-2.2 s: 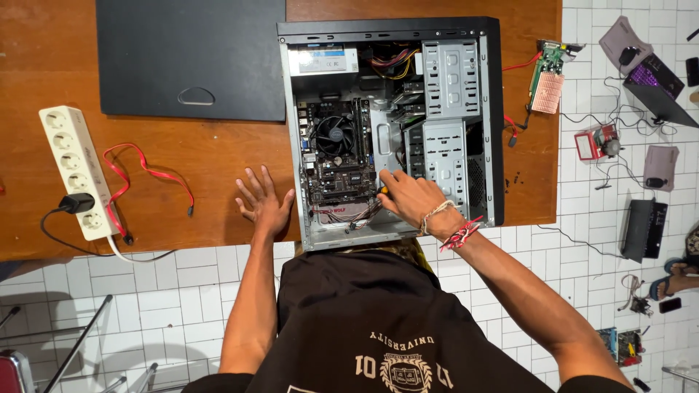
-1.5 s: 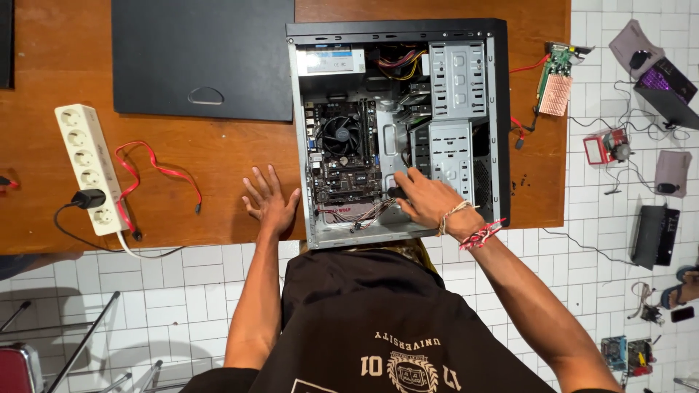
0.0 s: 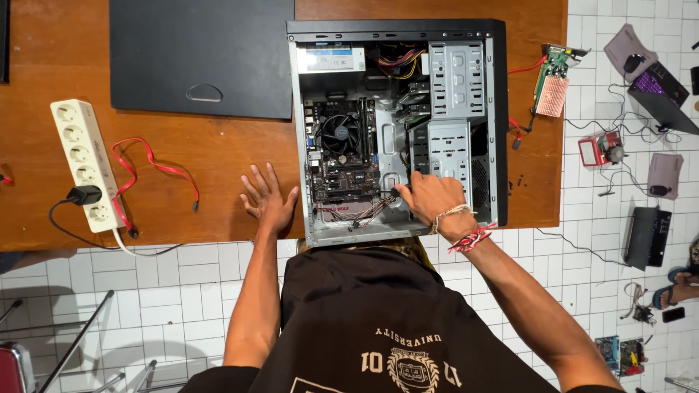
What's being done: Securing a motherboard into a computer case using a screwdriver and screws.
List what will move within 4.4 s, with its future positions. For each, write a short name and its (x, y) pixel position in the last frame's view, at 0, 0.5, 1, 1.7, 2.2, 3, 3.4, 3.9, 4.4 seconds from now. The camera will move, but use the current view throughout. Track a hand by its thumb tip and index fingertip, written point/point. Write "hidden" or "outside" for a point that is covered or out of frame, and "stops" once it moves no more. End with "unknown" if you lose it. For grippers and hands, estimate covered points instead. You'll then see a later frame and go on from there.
right hand: (399, 186)/(420, 192) (402, 202)/(408, 188) (400, 208)/(409, 182) (401, 208)/(409, 181) (403, 196)/(409, 185) (406, 209)/(406, 191) (403, 211)/(406, 185) (410, 207)/(410, 189) (395, 200)/(404, 187)

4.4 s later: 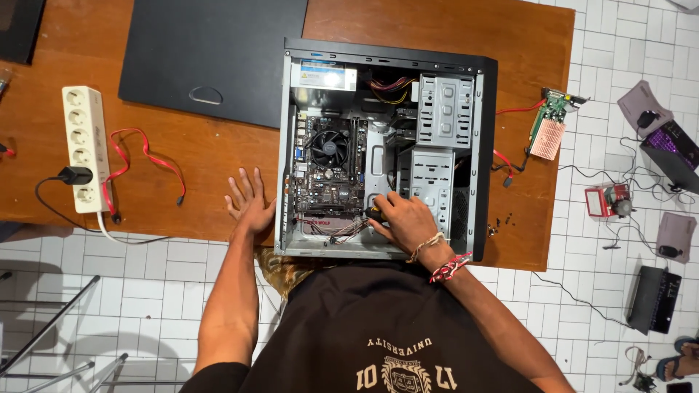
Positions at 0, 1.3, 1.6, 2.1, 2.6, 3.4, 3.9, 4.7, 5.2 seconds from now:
black and yellow screwdriver: (375, 213) (373, 195) (362, 191) (346, 186) (387, 198) (416, 223) (411, 224) (409, 222) (400, 222)
small screw: hidden hidden hidden (495, 234) (502, 193) (479, 185) (473, 185) (473, 182) (457, 185)
left hand: (278, 198)/(257, 169) (371, 203)/(374, 189) (361, 204)/(364, 185) (345, 197)/(346, 180) (387, 211)/(393, 186) (413, 240)/(419, 212) (410, 238)/(415, 212) (407, 235)/(413, 211) (399, 236)/(404, 210)
right hand: (370, 220)/(380, 208) (509, 239)/(514, 237) (484, 232)/(490, 230) (487, 228)/(491, 231) (515, 195)/(516, 195) (486, 183)/(479, 181) (479, 186)/(473, 181) (476, 184)/(471, 179) (457, 186)/(453, 182)

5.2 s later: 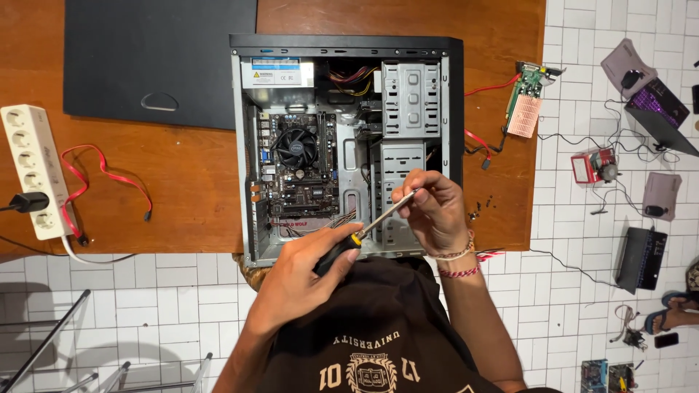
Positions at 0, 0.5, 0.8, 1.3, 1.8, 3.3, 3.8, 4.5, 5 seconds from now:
black and yellow screwdriver: (356, 239) (351, 224) (337, 218) (357, 207) (366, 191) (291, 187) (296, 179) (282, 191) (318, 169)
small screw: (416, 191) (377, 173) (342, 157) (321, 163) (306, 172) hidden hidden hidden hidden
left hand: (355, 255)/(360, 226) (352, 242)/(356, 218) (340, 229)/(340, 208) (364, 219)/(354, 197) (233, 214)/(236, 205) (169, 230)/(174, 228) (345, 225)/(354, 215) (346, 201)/(348, 208) (334, 223)/(335, 222)
right hand: (417, 193)/(413, 188) (351, 212)/(352, 180) (369, 228)/(368, 197) (374, 244)/(379, 213) (396, 215)/(393, 189) (306, 195)/(282, 181) (310, 186)/(287, 173) (296, 196)/(273, 188) (331, 178)/(310, 162)

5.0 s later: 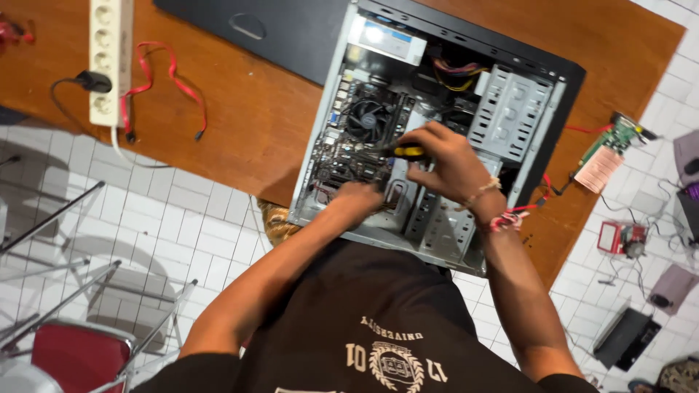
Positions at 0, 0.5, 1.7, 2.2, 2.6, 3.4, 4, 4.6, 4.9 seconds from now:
black and yellow screwdriver: (402, 152) (461, 183) (410, 196) (409, 197) (390, 199) (391, 199) (386, 195) (392, 199) (394, 203)
left hand: (370, 206)/(371, 205) (392, 182)/(399, 145) (362, 221)/(372, 207) (362, 221)/(370, 209) (360, 217)/(365, 212) (369, 208)/(369, 211) (370, 203)/(369, 208) stops
right hand: (410, 165)/(399, 143) (491, 205)/(498, 180) (411, 206)/(418, 191) (408, 206)/(416, 192) (388, 211)/(400, 200) (406, 206)/(392, 193) (401, 204)/(392, 198) (392, 197)/(411, 193) (403, 219)/(400, 191)

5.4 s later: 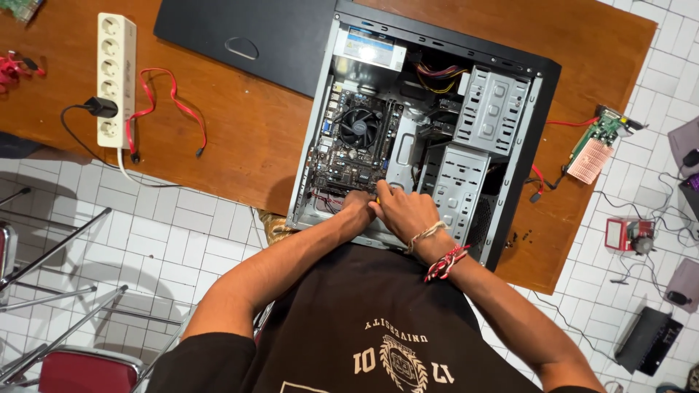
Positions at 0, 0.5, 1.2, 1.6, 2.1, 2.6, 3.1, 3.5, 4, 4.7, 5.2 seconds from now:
black and yellow screwdriver: (376, 198) (389, 198) (378, 197) (427, 197) (446, 203) (441, 208) (437, 206) (428, 199) (373, 159) (331, 162) (325, 163)
left hand: (367, 208)/(368, 213) (368, 202)/(370, 210) (369, 204)/(368, 208) (371, 210)/(371, 191) (380, 200)/(371, 188) (383, 210)/(377, 195) (376, 205)/(376, 198) (371, 197)/(370, 186) (396, 225)/(397, 215) (384, 198)/(387, 200) (396, 195)/(397, 194)
right hand: (375, 204)/(387, 195) (396, 202)/(395, 194) (383, 212)/(385, 200) (441, 208)/(453, 186) (484, 217)/(492, 202) (479, 218)/(486, 203) (474, 218)/(484, 200) (465, 206)/(469, 193) (370, 170)/(372, 150) (336, 173)/(328, 157) (332, 173)/(323, 157)

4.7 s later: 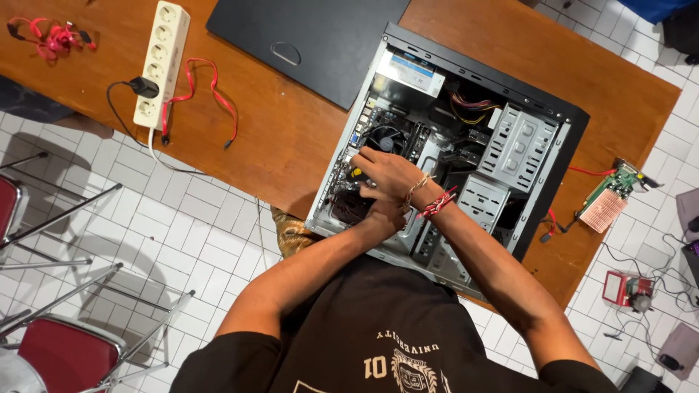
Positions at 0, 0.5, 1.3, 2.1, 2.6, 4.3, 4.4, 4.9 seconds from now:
left hand: (397, 216)/(399, 218) (408, 215)/(409, 214) (410, 211)/(409, 214) (397, 205)/(392, 200) (422, 205)/(414, 203) unknown
right hand: (360, 184)/(355, 167) (355, 183)/(349, 166) (342, 173)/(361, 162) (341, 178)/(360, 166) (346, 182)/(349, 166) (355, 184)/(356, 162) (350, 184)/(356, 165) (329, 182)/(346, 160)

